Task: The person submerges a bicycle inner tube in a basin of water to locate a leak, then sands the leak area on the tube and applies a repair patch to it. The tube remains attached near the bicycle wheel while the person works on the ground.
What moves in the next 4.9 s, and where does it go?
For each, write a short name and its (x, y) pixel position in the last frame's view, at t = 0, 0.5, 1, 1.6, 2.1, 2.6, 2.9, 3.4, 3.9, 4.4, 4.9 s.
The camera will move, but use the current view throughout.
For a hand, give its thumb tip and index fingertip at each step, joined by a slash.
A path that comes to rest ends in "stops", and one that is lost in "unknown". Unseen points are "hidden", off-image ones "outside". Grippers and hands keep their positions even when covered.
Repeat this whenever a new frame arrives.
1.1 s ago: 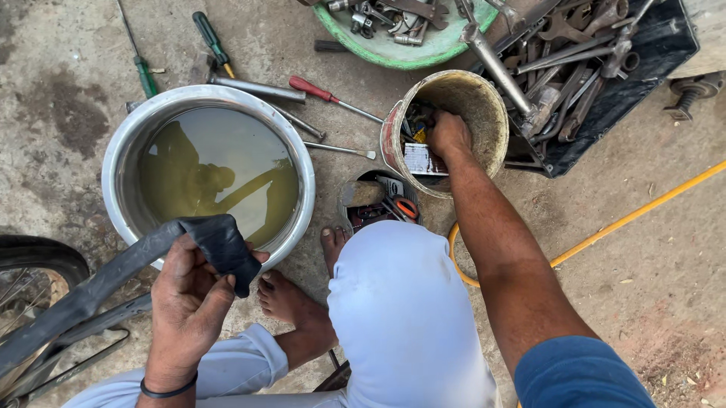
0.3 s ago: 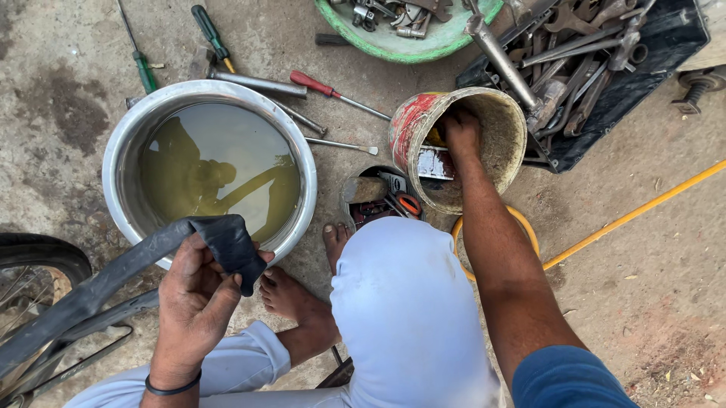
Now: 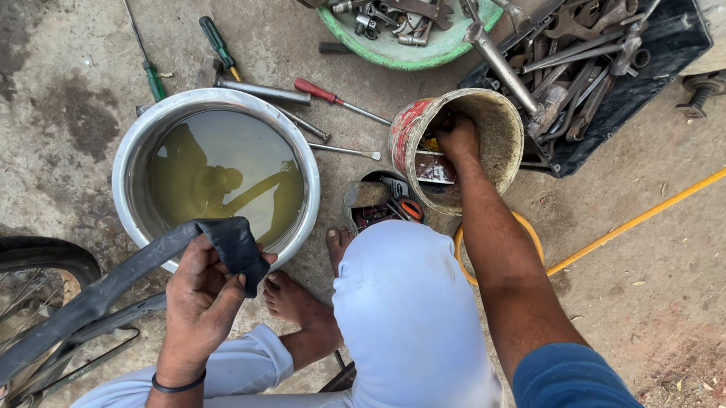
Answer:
black bicycle inner tube: (211, 231) (214, 227) (216, 230) (215, 227) (163, 255) (68, 296) (91, 279) (126, 270) (114, 279) (118, 281) (119, 281)
small blue repair patch: hidden hidden hidden (444, 120) (524, 130) (225, 289) (209, 296) (231, 299) (220, 306) (226, 303) (216, 305)
dirty white and red plastic bucket: (457, 151) (450, 136) (448, 135) (453, 145) stops
left hand: (238, 282)/(236, 230) (241, 278)/(239, 226) (241, 280)/(241, 231) (242, 282)/(241, 228) (230, 320)/(197, 248) (199, 334)/(123, 276) (205, 322)/(141, 271) (216, 312)/(174, 263) (208, 317)/(167, 268) (200, 318)/(173, 272) (207, 316)/(172, 273)
right hand: (431, 129)/(442, 119) (418, 140)/(428, 127) (421, 139)/(422, 127) (443, 115)/(446, 105) (530, 119)/(539, 115) (241, 292)/(211, 268) (231, 286)/(219, 275) (241, 309)/(224, 287) (231, 317)/(207, 299) (239, 306)/(231, 300) (234, 316)/(210, 301)

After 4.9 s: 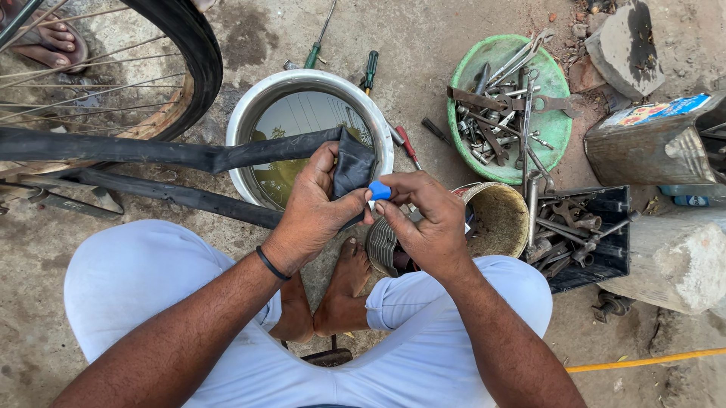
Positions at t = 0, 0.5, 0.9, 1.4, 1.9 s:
left hand: (369, 194)/(365, 157) (371, 198)/(366, 158) (372, 196)/(365, 157) (375, 206)/(368, 162) (378, 207)/(367, 161)

